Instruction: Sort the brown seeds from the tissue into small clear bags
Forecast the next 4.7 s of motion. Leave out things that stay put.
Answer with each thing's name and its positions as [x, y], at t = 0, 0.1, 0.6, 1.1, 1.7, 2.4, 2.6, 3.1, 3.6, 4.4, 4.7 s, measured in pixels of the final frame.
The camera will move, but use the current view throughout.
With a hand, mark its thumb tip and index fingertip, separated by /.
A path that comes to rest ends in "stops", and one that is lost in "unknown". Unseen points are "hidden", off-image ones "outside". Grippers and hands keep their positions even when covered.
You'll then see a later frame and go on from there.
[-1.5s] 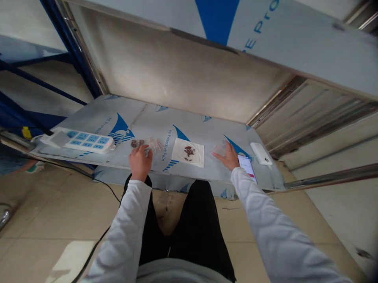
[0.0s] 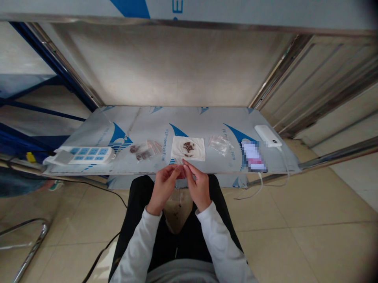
small clear zip bag: [180, 167] [180, 167] [177, 177] [184, 178] [182, 183] [192, 145] [189, 145] [189, 138] [210, 144] hidden hidden
left hand: [182, 167]/[185, 169] [182, 168]/[185, 170] [181, 173]/[181, 171] [183, 177]/[182, 181] [176, 175]/[177, 184] [156, 170]/[157, 173] [154, 171]/[155, 176] [152, 175]/[152, 180] [140, 171]/[141, 173] [137, 171]/[138, 171] [132, 169]/[133, 168]
right hand: [186, 169]/[181, 160] [187, 168]/[185, 159] [179, 175]/[179, 172] [192, 172]/[189, 177] [176, 195]/[178, 170] [194, 149]/[193, 142] [193, 145]/[189, 141] [194, 139]/[188, 135] [206, 146]/[215, 133] [203, 134]/[199, 134] [194, 133]/[194, 133]

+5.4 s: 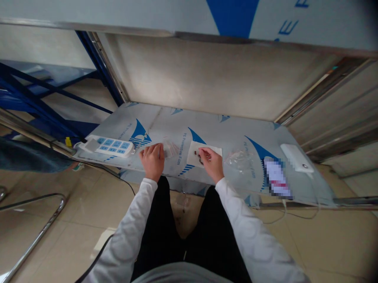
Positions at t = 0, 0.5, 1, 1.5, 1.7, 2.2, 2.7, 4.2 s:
small clear zip bag: [163, 152] [198, 165] [201, 183] [202, 190] [203, 190] [202, 188] [208, 152] hidden
left hand: [162, 148]/[163, 146] [193, 170]/[197, 168] [206, 185]/[204, 184] [198, 188]/[195, 192] [197, 188]/[195, 192] [193, 181]/[190, 185] [172, 173]/[172, 180] [166, 149]/[163, 149]
right hand: [200, 150]/[198, 150] [204, 168]/[195, 168] [205, 180]/[202, 180] [209, 188]/[209, 197] [209, 192]/[206, 174] [195, 193]/[198, 177] [207, 157]/[207, 151] [231, 158]/[236, 149]

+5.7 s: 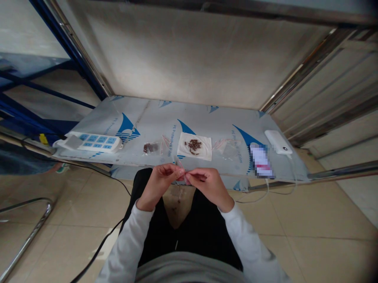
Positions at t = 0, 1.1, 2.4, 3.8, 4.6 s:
small clear zip bag: [184, 178] [188, 188] [199, 141] [222, 142] hidden
small clear zip bag: hidden hidden hidden [152, 148] [191, 173]
left hand: [186, 171]/[185, 176] [191, 186]/[186, 193] [160, 156]/[159, 159] [149, 146]/[146, 148] [190, 167]/[188, 169]
right hand: [186, 176]/[183, 180] [192, 187]/[194, 194] [198, 147]/[198, 140] [217, 142]/[224, 137] [192, 164]/[188, 168]

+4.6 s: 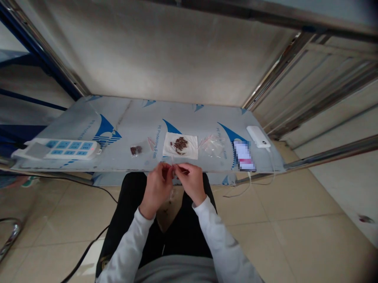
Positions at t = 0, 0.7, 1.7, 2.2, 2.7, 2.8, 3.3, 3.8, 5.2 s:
small clear zip bag: [174, 175] [177, 179] [182, 141] [179, 137] [213, 127] [211, 132] hidden hidden hidden
small clear zip bag: hidden hidden hidden hidden hidden [146, 145] [142, 142] [162, 147] [169, 164]
left hand: [173, 168]/[172, 171] [170, 171]/[169, 174] [142, 156]/[143, 155] unknown
right hand: [175, 166]/[171, 170] [169, 192]/[177, 163] [184, 143]/[182, 138] [179, 138]/[179, 140] [208, 130]/[212, 121] [208, 136]/[213, 124] [205, 143]/[211, 137] [167, 144]/[166, 143] [163, 175]/[164, 153]

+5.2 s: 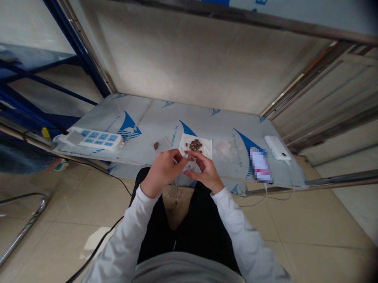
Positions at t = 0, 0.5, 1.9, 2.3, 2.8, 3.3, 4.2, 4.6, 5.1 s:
small clear zip bag: [190, 164] [202, 144] hidden hidden hidden hidden hidden hidden hidden
small clear zip bag: [161, 145] [161, 145] hidden [169, 145] [169, 149] [182, 165] [190, 175] [187, 177] [199, 144]
left hand: [184, 160]/[181, 165] [163, 158]/[162, 169] [170, 142]/[165, 142] [168, 143]/[164, 143] [171, 146]/[170, 150] [183, 164]/[182, 166] [185, 172]/[184, 176] [181, 167]/[182, 174] [173, 185]/[175, 193]
right hand: [184, 173]/[186, 152] [197, 149]/[197, 141] [214, 144]/[220, 134] [190, 161]/[189, 161] [196, 145]/[196, 145] [183, 159]/[178, 162] [188, 186]/[190, 162] [188, 175]/[191, 158] [199, 150]/[197, 143]

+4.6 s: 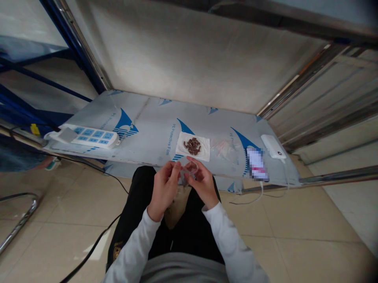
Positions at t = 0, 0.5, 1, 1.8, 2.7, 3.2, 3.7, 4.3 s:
small clear zip bag: [185, 175] [197, 142] [196, 141] [227, 144] hidden hidden hidden hidden
bunch of empty clear bags: [223, 148] [223, 148] [223, 148] [223, 148] [239, 142] [192, 140] [149, 139] [154, 139]
left hand: [179, 164]/[180, 172] [171, 183]/[173, 191] [171, 186]/[173, 194] [172, 187]/[174, 194] [174, 192]/[174, 198] [171, 189]/[172, 196] [172, 190]/[175, 195] [170, 189]/[172, 196]
right hand: [186, 173]/[189, 156] [197, 148]/[195, 141] [201, 145]/[195, 139] [222, 145]/[227, 137] [227, 142]/[231, 139] unknown

